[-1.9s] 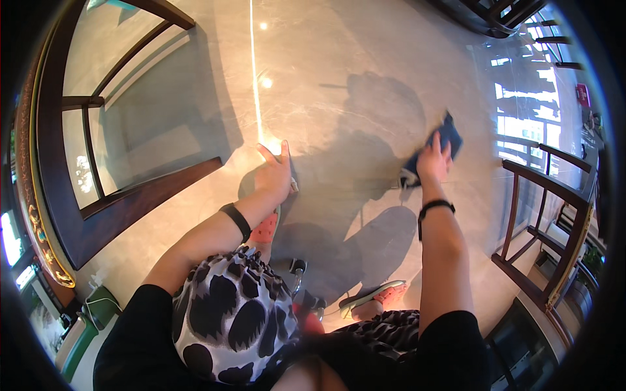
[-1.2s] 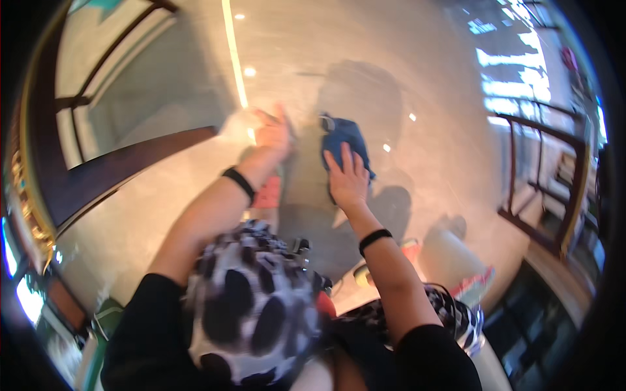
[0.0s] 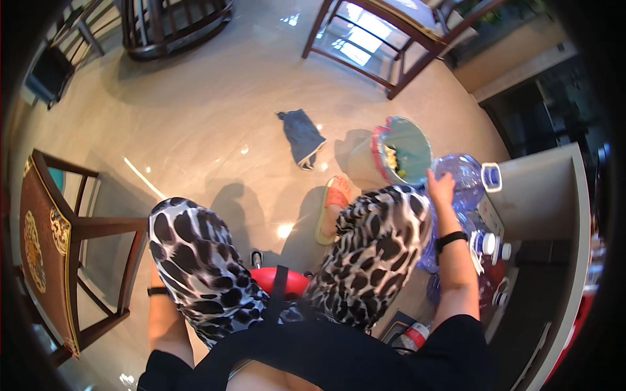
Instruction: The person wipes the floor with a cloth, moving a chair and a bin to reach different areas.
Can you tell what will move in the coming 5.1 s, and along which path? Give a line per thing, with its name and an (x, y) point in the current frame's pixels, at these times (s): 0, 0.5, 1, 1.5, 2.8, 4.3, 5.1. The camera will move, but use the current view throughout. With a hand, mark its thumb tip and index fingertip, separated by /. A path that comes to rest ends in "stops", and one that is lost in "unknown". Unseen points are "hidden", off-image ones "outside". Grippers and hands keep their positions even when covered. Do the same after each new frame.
blue cloth: (302, 137) (302, 137) (302, 137) (302, 137) (302, 121) (271, 180) (272, 140)
white waste bin with liner: (399, 153) (390, 143) (377, 112) (216, 69) (148, 108) stops
crumpled tissue: (176, 217) (167, 234) (155, 255) (181, 138) hidden (219, 149) (230, 155)
left hand: (166, 224)/(161, 218) (146, 249)/(144, 240) (136, 239)/(138, 226) (167, 123)/(188, 132) (215, 149)/(212, 154) (220, 156)/(217, 126) (234, 159)/(229, 133)
right hand: (426, 170)/(444, 172) (392, 162)/(383, 165) (391, 132)/(384, 135) (253, 70)/(249, 76) (300, 135)/(290, 127) (281, 198)/(269, 195) (276, 163)/(265, 158)

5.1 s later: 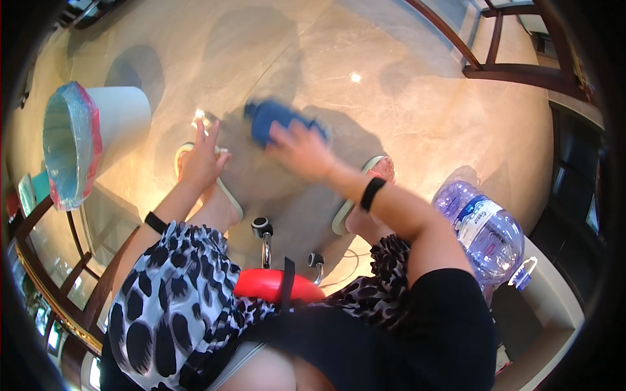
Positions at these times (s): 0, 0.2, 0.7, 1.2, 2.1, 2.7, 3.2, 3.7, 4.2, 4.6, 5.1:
blue cloth: (282, 125) (288, 150) (325, 128) (380, 100) (407, 233) (389, 262) (402, 225) (408, 162) (323, 192) (428, 87) (327, 70)
crumpled tissue: (221, 152) (221, 152) (244, 160) (243, 165) (189, 128) (76, 155) (202, 99) (260, 127) hidden hidden hidden
left hand: (227, 154)/(216, 119) (226, 159)/(220, 124) (247, 164)/(251, 136) (246, 168)/(254, 145) (199, 132)/(197, 107) (91, 157)/(77, 114) (212, 108)/(221, 68) (261, 140)/(271, 112) (252, 118)/(272, 63) (253, 126)/(272, 69) (246, 139)/(265, 81)
right hand: (287, 158)/(271, 148) (301, 171)/(283, 169) (325, 157)/(311, 138) (375, 112)/(364, 85) (403, 223)/(426, 209) (384, 244)/(407, 233) (398, 212)/(422, 202) (384, 150)/(412, 135) (312, 225)/(300, 206) (398, 97)/(405, 76) (308, 111)/(294, 87)

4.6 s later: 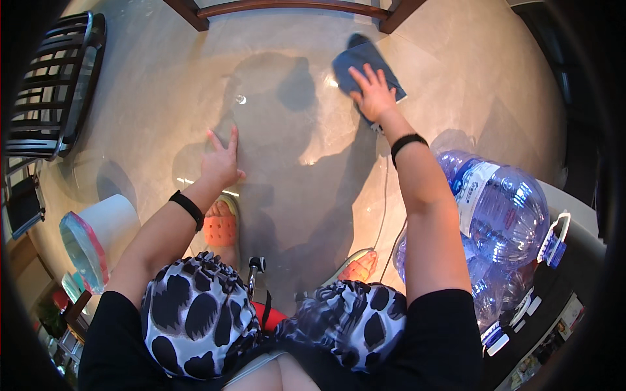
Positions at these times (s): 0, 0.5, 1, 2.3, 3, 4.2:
blue cloth: (368, 78) (266, 117) (396, 103) (359, 97) (242, 104) (242, 104)
left hand: (240, 177)/(233, 126) (239, 189)/(232, 138) (243, 190)/(237, 140) (239, 197)/(230, 144) (247, 185)/(240, 135) (183, 253)/(166, 232)
right hand: (354, 93)/(351, 70) (274, 149)/(254, 136) (381, 106)/(393, 89) (349, 105)/(368, 85) (350, 112)/(346, 76) (440, 261)/(447, 247)

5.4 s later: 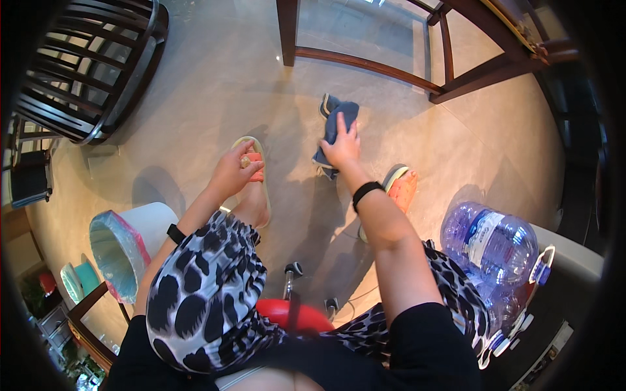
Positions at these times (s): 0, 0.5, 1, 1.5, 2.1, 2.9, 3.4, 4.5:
blue cloth: (335, 132) (309, 121) (425, 126) (348, 136) (410, 142) (454, 137) (456, 136) (465, 140)
crumpled tissue: (246, 160) (255, 152) (264, 158) (255, 162) hidden hidden hidden hidden
left hand: (259, 164)/(250, 142) (266, 155)/(261, 134) (274, 160)/(270, 139) (261, 165)/(259, 146) (350, 138)/(359, 112) (414, 118)/(423, 98) (409, 96)/(405, 93) (409, 95)/(405, 91)
right hand: (322, 140)/(342, 112) (311, 146)/(300, 133) (416, 131)/(420, 114) (356, 161)/(341, 148) (414, 166)/(406, 149) (447, 142)/(449, 128) (451, 138)/(452, 126) (460, 156)/(463, 140)

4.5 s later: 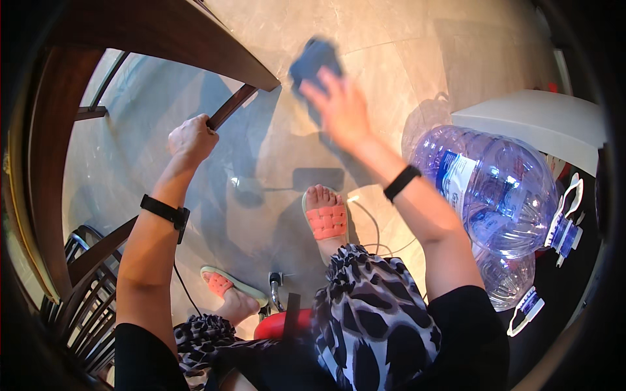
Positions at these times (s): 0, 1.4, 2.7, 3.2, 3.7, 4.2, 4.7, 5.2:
blue cloth: (319, 76) (294, 140) (162, 224) (171, 220) (143, 236) (106, 165) (105, 209) (108, 207)
crumpled tissue: hidden (187, 256) (186, 236) (202, 215) (203, 230) stops
left hand: (207, 131)/(206, 128) (195, 257)/(187, 246) (177, 238)/(188, 228) (174, 223)/(161, 209) (127, 232)/(123, 237) (109, 160)/(103, 150) (99, 213)/(93, 203) (113, 206)/(103, 202)
right hand: (323, 105)/(305, 89) (302, 151)/(277, 134) (187, 233)/(183, 231) (192, 207)/(200, 212) (190, 224)/(201, 224) (195, 229)/(206, 229) stops

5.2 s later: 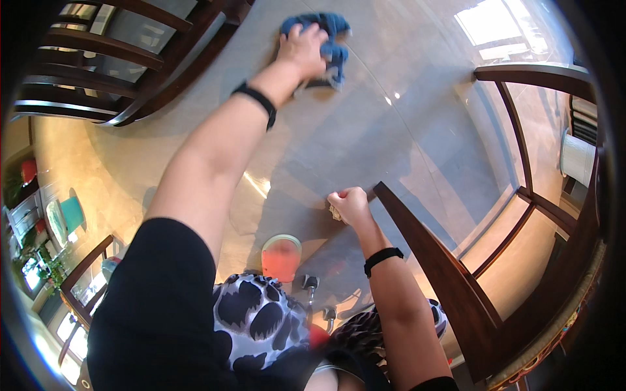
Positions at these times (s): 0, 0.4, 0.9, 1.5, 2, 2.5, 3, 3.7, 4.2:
blue cloth: (318, 47) (312, 46) (303, 95) (385, 49) (400, 146) (407, 145) (407, 145) (463, 190) (409, 178)
crumpled tissue: (335, 210) (335, 211) (334, 213) (328, 211) (332, 210) (352, 203) (369, 126) (378, 131) (380, 128)
left hand: (323, 57)/(325, 37) (314, 48)/(320, 27) (293, 105)/(309, 88) (389, 56)/(398, 38) (389, 159)/(407, 155) (397, 176)/(410, 137) (372, 128)/(374, 121) (377, 132)/(380, 128) (379, 130)/(381, 125)
right hand: (332, 194)/(337, 206) (330, 196)/(335, 205) (332, 198)/(337, 206) (326, 195)/(331, 203) (328, 194)/(332, 206) (360, 195)/(355, 192) (442, 221)/(436, 217) (469, 204)/(475, 185) (409, 189)/(405, 161)

